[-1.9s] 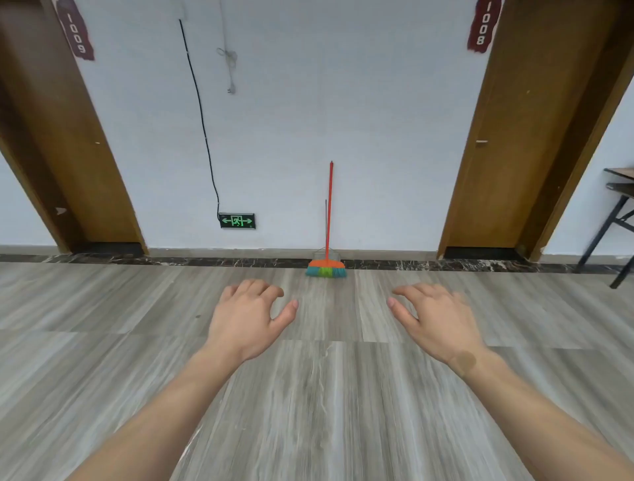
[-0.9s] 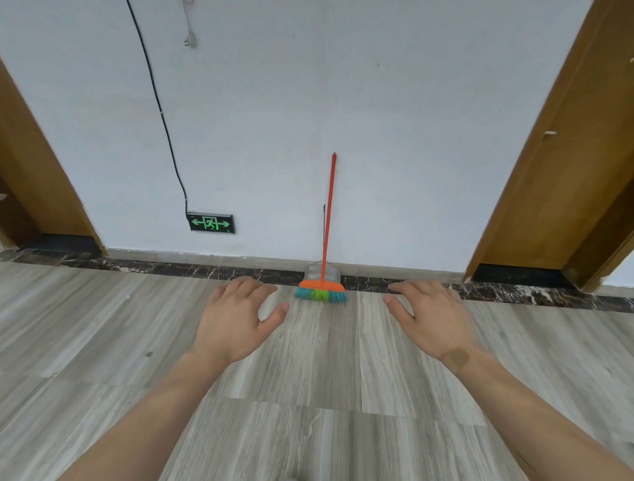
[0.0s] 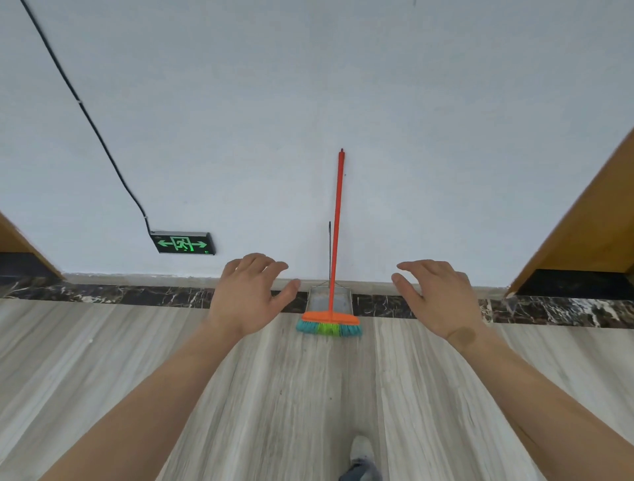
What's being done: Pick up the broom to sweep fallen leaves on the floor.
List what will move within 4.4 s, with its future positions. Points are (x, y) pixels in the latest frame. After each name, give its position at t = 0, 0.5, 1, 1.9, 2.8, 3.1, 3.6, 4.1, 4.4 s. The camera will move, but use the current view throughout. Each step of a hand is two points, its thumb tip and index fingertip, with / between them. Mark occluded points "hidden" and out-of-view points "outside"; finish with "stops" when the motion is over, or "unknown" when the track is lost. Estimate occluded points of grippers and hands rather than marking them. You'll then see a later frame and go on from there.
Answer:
red broom with orange head and blue-green bristles: (335, 256) (335, 256) (335, 256) (337, 259) (370, 271) (428, 292) (531, 354) outside outside
left hand: (296, 274)/(285, 265) (317, 196)/(308, 199) (309, 166)/(306, 172) (346, 163)/(343, 165) (396, 165)/(386, 164) (469, 182)/(456, 174) outside/(614, 229) outside outside
right hand: (400, 272)/(400, 262) (382, 196)/(382, 195) (356, 167)/(360, 168) (336, 174)/(339, 179) (377, 190)/(376, 193) (437, 202)/(436, 202) (582, 258)/(578, 253) outside outside

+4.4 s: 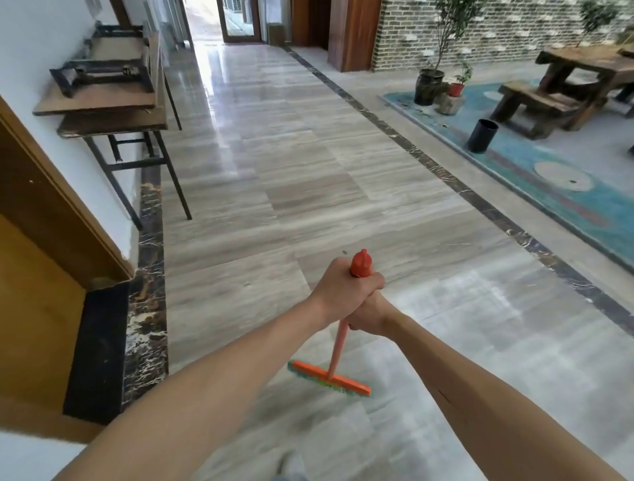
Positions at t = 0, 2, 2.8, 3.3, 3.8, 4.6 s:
red broom with orange head and blue-green bristles: (341, 337) (391, 130) (430, 116) (430, 109) (432, 101) (432, 85)
left hand: (380, 279)/(361, 288) (380, 81)/(384, 81) (387, 72)/(379, 75) (390, 65)/(382, 69) (399, 58)/(392, 60) (397, 47)/(392, 51)

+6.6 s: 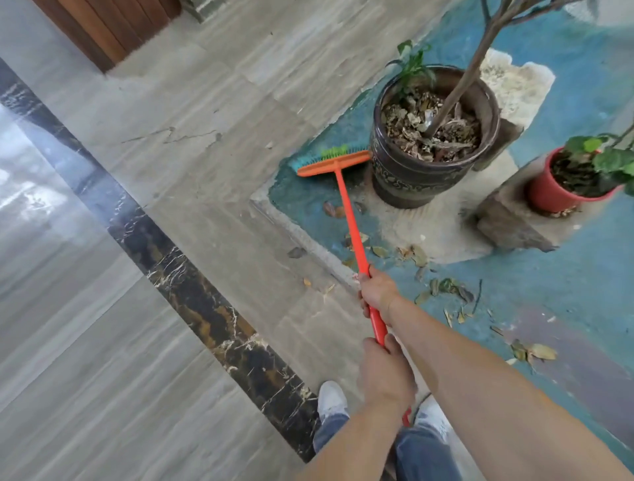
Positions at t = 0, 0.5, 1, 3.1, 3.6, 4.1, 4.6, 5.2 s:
red broom with orange head and blue-green bristles: (357, 243) (420, 331) (348, 292) (440, 457) (398, 320) (429, 400) (392, 370) (375, 351)
pile of dry fallen leaves: (431, 278) (451, 285) (454, 282) (498, 392) (468, 368) stops
left hand: (382, 336)/(389, 353) outside (381, 321)/(391, 333) outside (395, 335)/(398, 337) (396, 453)/(393, 406) (375, 388)/(371, 360) (373, 358)/(369, 346)
right hand: (366, 278)/(363, 275) (469, 423)/(464, 425) (422, 380)/(420, 373) outside (382, 383)/(395, 349) outside (349, 464)/(369, 417) outside/(422, 480)

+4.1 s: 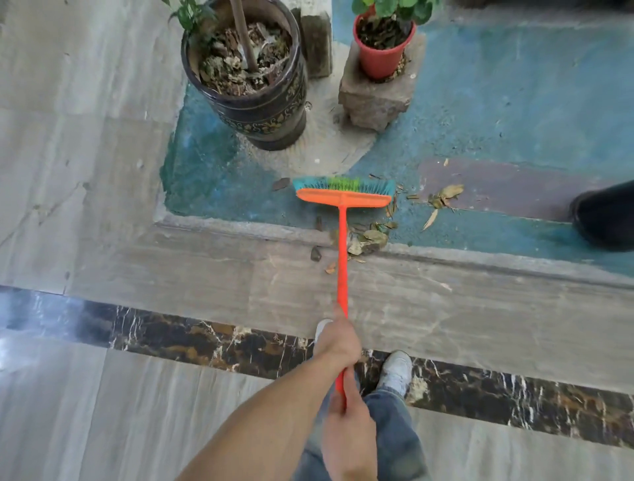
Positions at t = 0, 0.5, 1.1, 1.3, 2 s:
red broom with orange head and blue-green bristles: (343, 278) (308, 275) (286, 271) (284, 281) (270, 242)
left hand: (345, 330)/(330, 301) (311, 298)/(302, 281) (284, 276)/(282, 270) (285, 278)/(286, 279) (276, 297)/(269, 265)
right hand: (335, 389)/(338, 364) (294, 359)/(297, 318) (361, 341)/(359, 334) (356, 340)/(353, 335) (269, 260)/(265, 264)

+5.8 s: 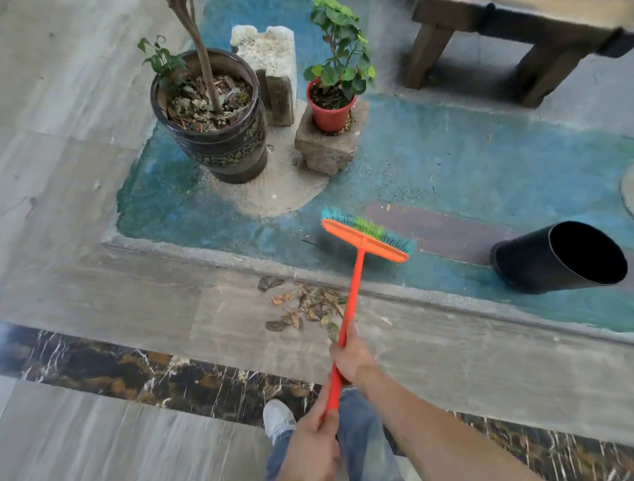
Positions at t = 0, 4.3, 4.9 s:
red broom with orange head and blue-green bristles: (350, 312) outside (411, 480)
pile of dry fallen leaves: (309, 305) (406, 402) (385, 445)
left hand: (328, 399)/(329, 365) outside outside
right hand: (334, 345)/(344, 317) outside outside/(402, 469)

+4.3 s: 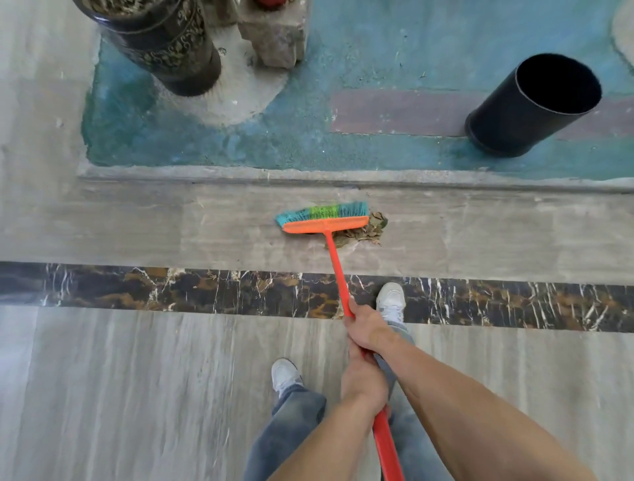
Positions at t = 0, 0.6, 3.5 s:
red broom with orange head and blue-green bristles: (345, 298) (361, 279) (19, 468)
pile of dry fallen leaves: (361, 230) (341, 263) (341, 263)
left hand: (358, 366)/(346, 333) (362, 323)/(361, 296) outside
right hand: (343, 318)/(343, 309) (358, 290)/(360, 282) (96, 372)/(80, 392)

